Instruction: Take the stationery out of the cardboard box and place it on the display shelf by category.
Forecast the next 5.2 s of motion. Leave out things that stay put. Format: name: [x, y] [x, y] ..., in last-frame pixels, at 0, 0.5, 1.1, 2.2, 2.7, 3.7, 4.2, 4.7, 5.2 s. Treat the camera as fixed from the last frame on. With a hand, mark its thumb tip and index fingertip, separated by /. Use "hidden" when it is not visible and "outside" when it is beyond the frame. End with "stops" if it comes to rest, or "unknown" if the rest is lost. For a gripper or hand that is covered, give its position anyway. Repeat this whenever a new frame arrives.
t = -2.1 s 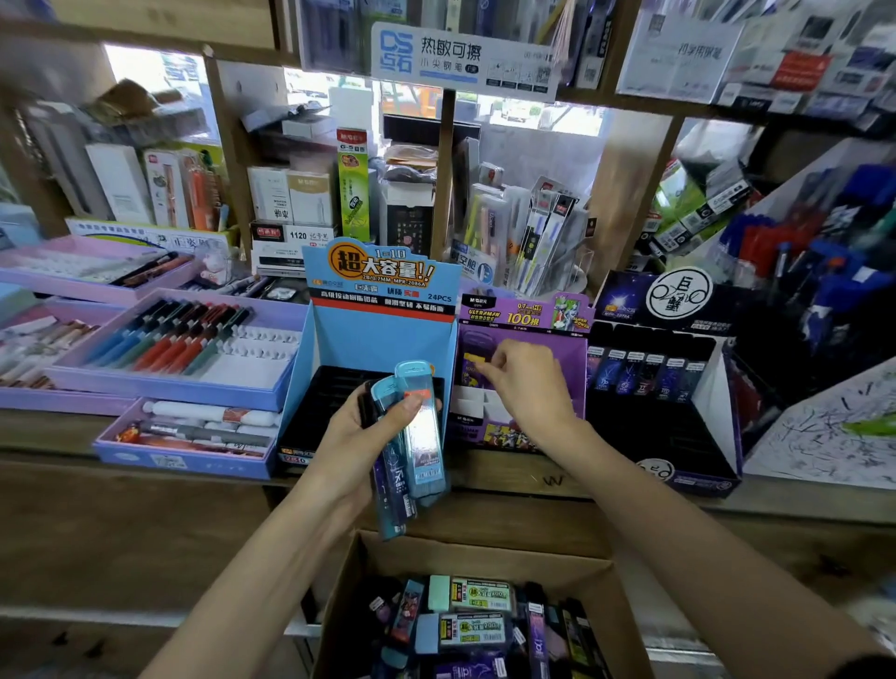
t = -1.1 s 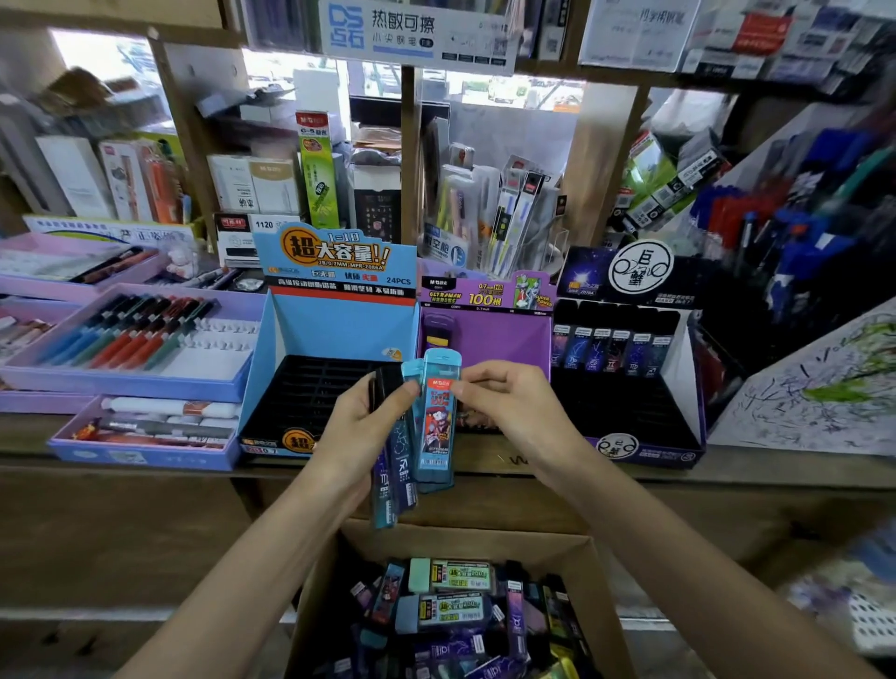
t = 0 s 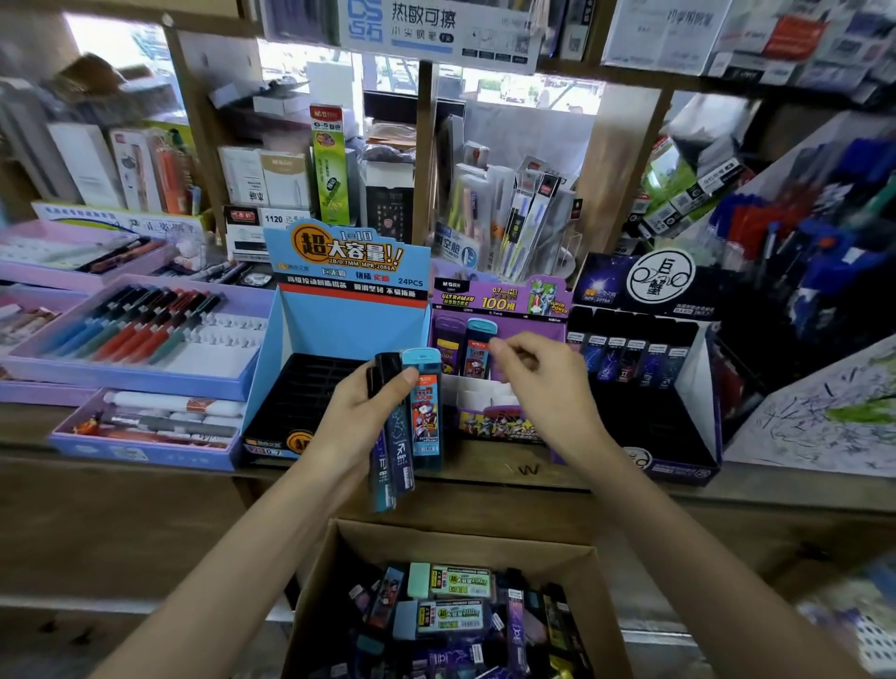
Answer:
teal cartoon pencil lead case: [424, 406] [498, 330] [477, 354] stops
dark blue zodiac lead case: [398, 427] [400, 411] [379, 424] [595, 328] [579, 347] [572, 352] stops
purple and teal zodiac lead case: [379, 448] [380, 442] [368, 452] [447, 440] [465, 431] [586, 376] [598, 353] [590, 359] [591, 357]
left hand: [412, 368]/[418, 360] [407, 352]/[420, 366] [392, 382]/[403, 374] [480, 360]/[491, 381] [494, 361]/[499, 377] [585, 320]/[583, 305] [547, 416]/[527, 379] [543, 416]/[532, 382] [465, 599]/[467, 559]
right hand: [492, 342]/[487, 360] [511, 326]/[519, 320] [486, 351]/[487, 345] [626, 301]/[637, 292] [593, 324]/[592, 311] [581, 348]/[591, 338] [609, 338]/[616, 333] [600, 346]/[605, 353] [578, 578]/[570, 565]

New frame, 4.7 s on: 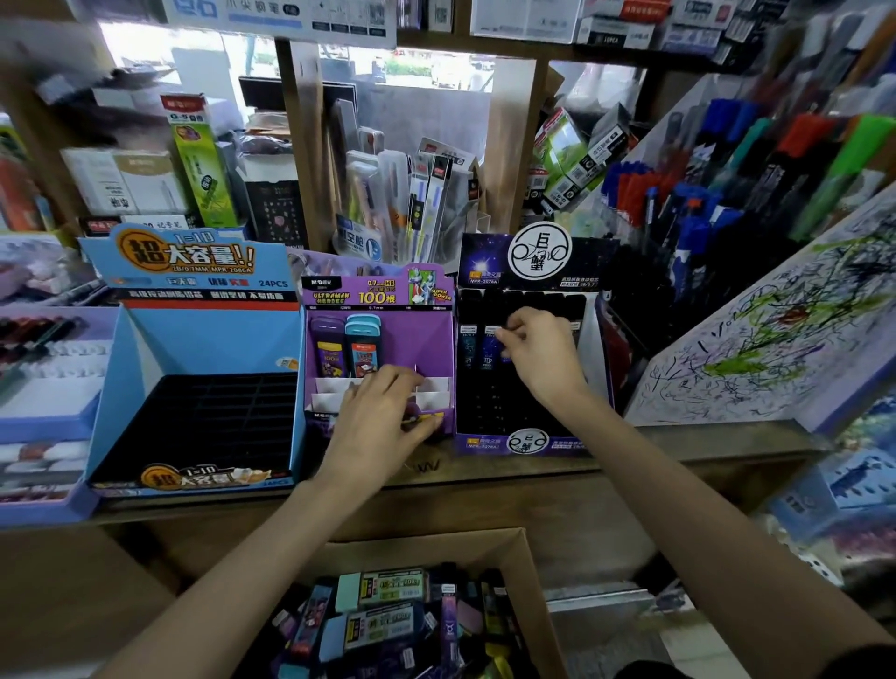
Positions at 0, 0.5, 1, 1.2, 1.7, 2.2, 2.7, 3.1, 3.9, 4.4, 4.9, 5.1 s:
blue and red cartoon lead case: hidden outside outside outside outside outside outside outside outside [423, 531] [437, 313] [382, 335]
yellow cartoon lead case: hidden outside outside outside outside outside outside outside [436, 618] [396, 501] [311, 421] [266, 415]
purple cartoon lead case: hidden hidden hidden hidden hidden hidden hidden outside [422, 597] [384, 467] [298, 394] [250, 393]
purple zodiac lead case: hidden outside outside outside outside outside outside outside [398, 599] [361, 470] [272, 399] [224, 398]
left hand: [439, 410]/[427, 375] [367, 615]/[371, 571] outside/[354, 659] outside/[381, 643] outside outside outside/[407, 652] outside [416, 647]/[435, 618] [397, 522]/[399, 476] [314, 435]/[315, 393] [272, 433]/[275, 392]
right hand: [497, 329]/[504, 335] [475, 574]/[466, 562] outside/[470, 629] outside/[474, 665] outside outside outside outside [434, 617]/[433, 586] [437, 480]/[439, 489] [455, 286]/[460, 287] [388, 308]/[392, 299]

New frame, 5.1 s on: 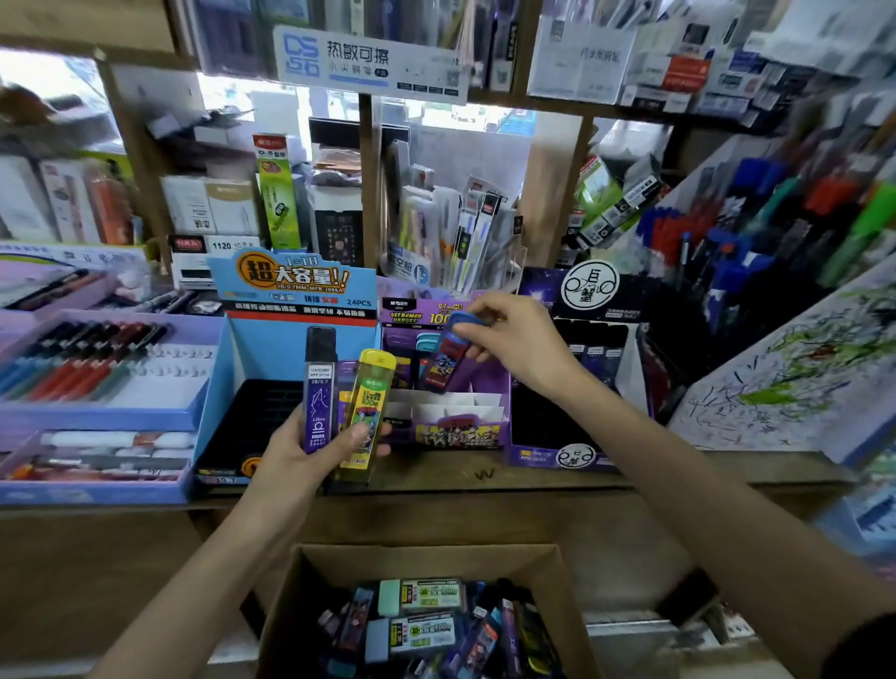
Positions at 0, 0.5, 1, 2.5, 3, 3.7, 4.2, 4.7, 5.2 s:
blue and red cartoon lead case: [451, 351] [461, 349] [457, 369] stops
yellow cartoon lead case: [365, 414] [358, 422] [364, 424] [487, 371] stops
purple cartoon lead case: [344, 396] [338, 406] [343, 407] [388, 433] [378, 432] [400, 341] [399, 355] [397, 365] [397, 365]
purple zodiac lead case: [319, 399] [309, 407] [314, 408] [358, 404] [346, 400] [286, 419] [303, 428] [316, 430] [374, 435]
purple zodiac lead case with dark back: hidden hidden hidden hidden hidden [275, 409] [283, 419] [296, 424] [350, 425]
left hand: [365, 431]/[361, 397] [357, 439]/[353, 403] [363, 444]/[367, 415] [397, 424]/[402, 403] [385, 422]/[394, 398] [310, 434]/[326, 433] [302, 427]/[323, 428] [314, 432]/[333, 433] [374, 433]/[391, 418]
right hand: [458, 328]/[463, 321] [461, 325]/[463, 322] [455, 355]/[471, 345] [494, 359]/[500, 350] [413, 373]/[410, 373] [414, 310]/[415, 300] [409, 331]/[410, 323] [407, 351]/[410, 336] [401, 398]/[392, 403]

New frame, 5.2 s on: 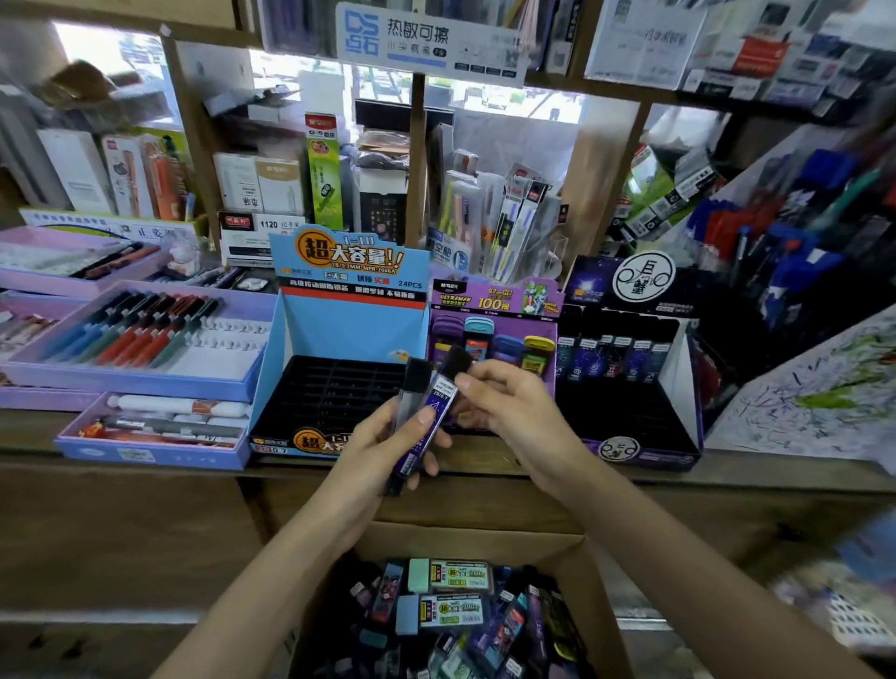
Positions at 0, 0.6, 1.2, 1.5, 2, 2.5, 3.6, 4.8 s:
purple zodiac lead case: [431, 414] [623, 331] [608, 351] [612, 348] [600, 358] hidden [600, 357] [600, 357]
purple zodiac lead case with dark back: [409, 403] [448, 417] [466, 424] [471, 425] [486, 426] [601, 382] [609, 351] [622, 329]
left hand: [434, 412]/[446, 398] [474, 395]/[488, 416] [498, 401]/[503, 424] [502, 407]/[509, 427] [520, 404]/[529, 424] [633, 374]/[647, 379] [582, 440]/[589, 426] [597, 427]/[595, 399]
right hand: [457, 380]/[446, 384] [648, 305]/[648, 304] [626, 328]/[621, 327] [631, 322]/[626, 328] [617, 342]/[619, 341] [660, 351]/[664, 336] [638, 334]/[641, 325] [636, 335]/[652, 336]

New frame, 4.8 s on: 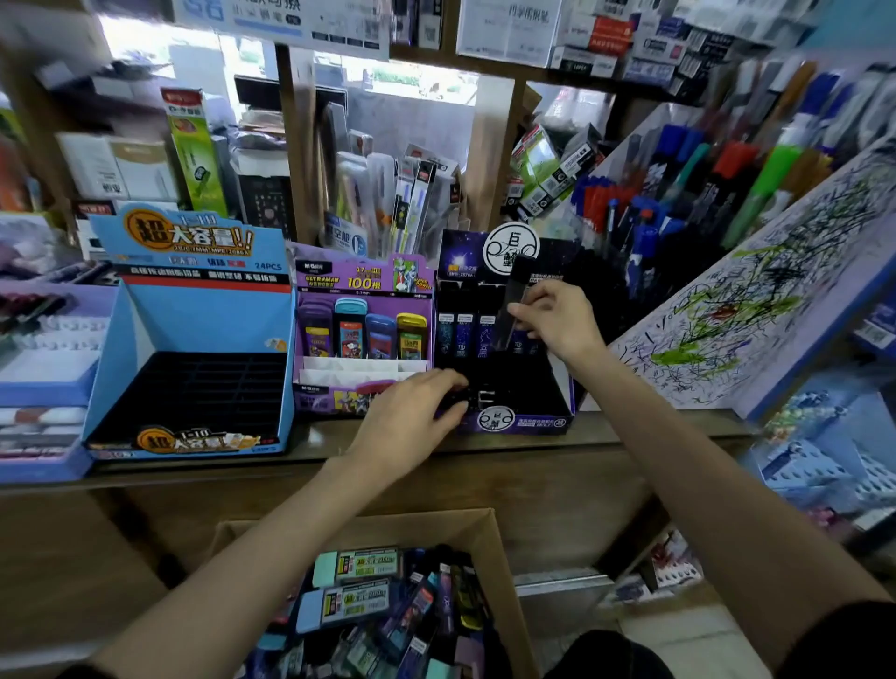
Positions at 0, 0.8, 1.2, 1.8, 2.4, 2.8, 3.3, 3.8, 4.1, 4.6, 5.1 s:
purple zodiac lead case with dark back: [511, 304] [529, 300] [508, 328] stops
green zodiac lead case: hidden hidden hidden hidden hidden hidden outside outside outside [341, 629] [384, 633]
left hand: [466, 398]/[467, 370] [483, 386]/[473, 351] [470, 413]/[477, 382] [464, 413]/[471, 388] outside/[334, 664] outside outside outside outside [355, 678]/[361, 641] [382, 659]/[401, 664]
right hand: [509, 306]/[521, 306] [545, 279]/[546, 275] [515, 317]/[511, 306] [511, 317]/[520, 322] [440, 655]/[433, 649] outside outside outside outside outside/[438, 672] [409, 641]/[401, 628]

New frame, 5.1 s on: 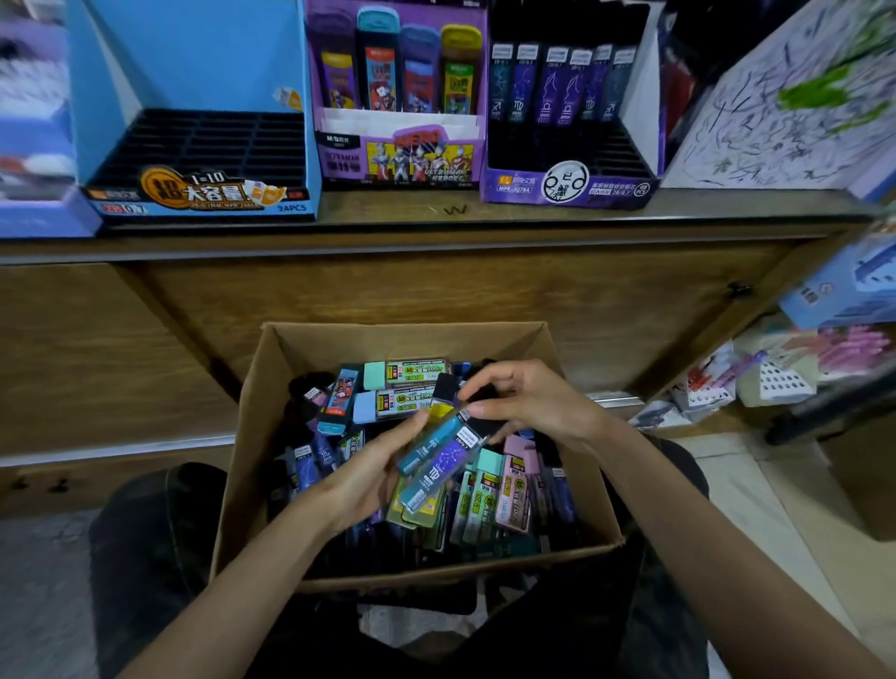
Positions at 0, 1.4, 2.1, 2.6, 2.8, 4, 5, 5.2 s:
pair of yellow cartoon lead cases: [419, 490] [459, 184] [457, 144] [485, 126] [496, 142] [478, 108] [441, 130] [420, 120]
green zodiac lead case: [444, 393] [651, 67] [603, 80] [619, 28] stops
purple and blue zodiac lead case: [441, 465] [454, 162] [453, 125] [482, 110] [495, 112] [638, 54] [638, 43] [638, 40]
turquoise zodiac lead case: [434, 441] [424, 116] [424, 89] [447, 68] [465, 75] [458, 68] [480, 12] outside
left hand: [441, 420]/[457, 433] [466, 157]/[455, 152] [467, 115]/[460, 128] [494, 102]/[488, 108] [505, 100]/[500, 98] [484, 95]/[490, 101] [470, 136]/[469, 118] [449, 133]/[450, 111]
right hand: [466, 409]/[458, 397] [673, 42]/[683, 31] [615, 60]/[615, 51] [559, 32]/[548, 59] [508, 69]/[497, 78] [650, 27]/outside outside outside

